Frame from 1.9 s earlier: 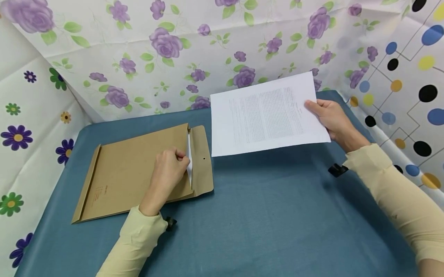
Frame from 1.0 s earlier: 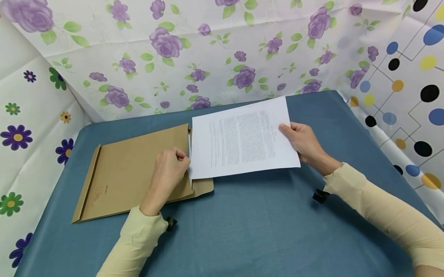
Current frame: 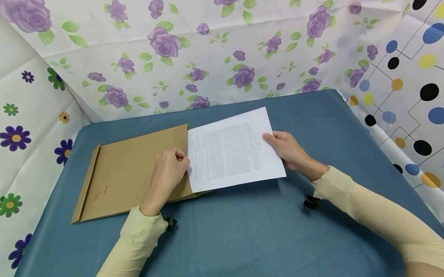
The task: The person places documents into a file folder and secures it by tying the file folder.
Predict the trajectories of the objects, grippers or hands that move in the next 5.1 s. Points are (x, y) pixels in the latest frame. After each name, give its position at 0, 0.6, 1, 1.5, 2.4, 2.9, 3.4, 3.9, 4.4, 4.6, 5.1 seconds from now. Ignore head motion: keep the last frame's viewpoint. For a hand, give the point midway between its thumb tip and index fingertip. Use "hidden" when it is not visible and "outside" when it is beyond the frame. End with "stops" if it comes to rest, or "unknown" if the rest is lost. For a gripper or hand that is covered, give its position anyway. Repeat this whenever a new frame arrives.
white printed paper document: (228, 152) (212, 154) (206, 157) (200, 158) (196, 158) (195, 158) (191, 157) (190, 157) (190, 161) (189, 161) hidden
right hand: (256, 136) (244, 146) (237, 144) (226, 146) (208, 152) (199, 157) (190, 158) (187, 156) (200, 138) (194, 153) (205, 164)

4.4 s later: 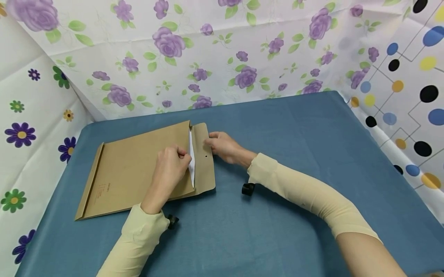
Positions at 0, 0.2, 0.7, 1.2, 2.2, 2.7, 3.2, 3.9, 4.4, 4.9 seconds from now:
brown paper file envelope with string tie: (143, 170) (143, 170) (148, 170) (160, 169) (174, 183) (206, 195) (235, 184) (252, 164) stops
left hand: (185, 156) (184, 155) (192, 159) (192, 135) (195, 139) (199, 136) (202, 128) (207, 124) stops
right hand: (202, 138) (197, 152) (208, 162) (212, 161) (216, 163) (232, 144) (237, 131) (256, 111) (253, 117) (260, 119)

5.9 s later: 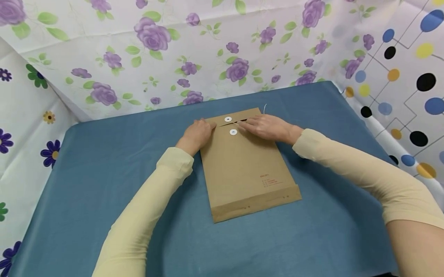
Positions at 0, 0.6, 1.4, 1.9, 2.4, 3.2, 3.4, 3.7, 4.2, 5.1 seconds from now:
left hand: (208, 128) (210, 127) (220, 129) stops
right hand: (242, 126) (238, 133) (233, 138) (230, 138) (221, 129) (220, 118) (221, 115) (227, 115) (235, 126) (235, 139)

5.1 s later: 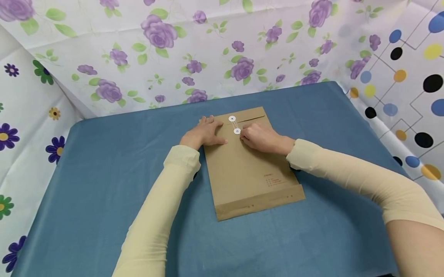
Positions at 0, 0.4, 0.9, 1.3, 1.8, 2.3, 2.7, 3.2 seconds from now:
right hand: (239, 138) (233, 136) (232, 123) (240, 126) (242, 137) (240, 143) stops

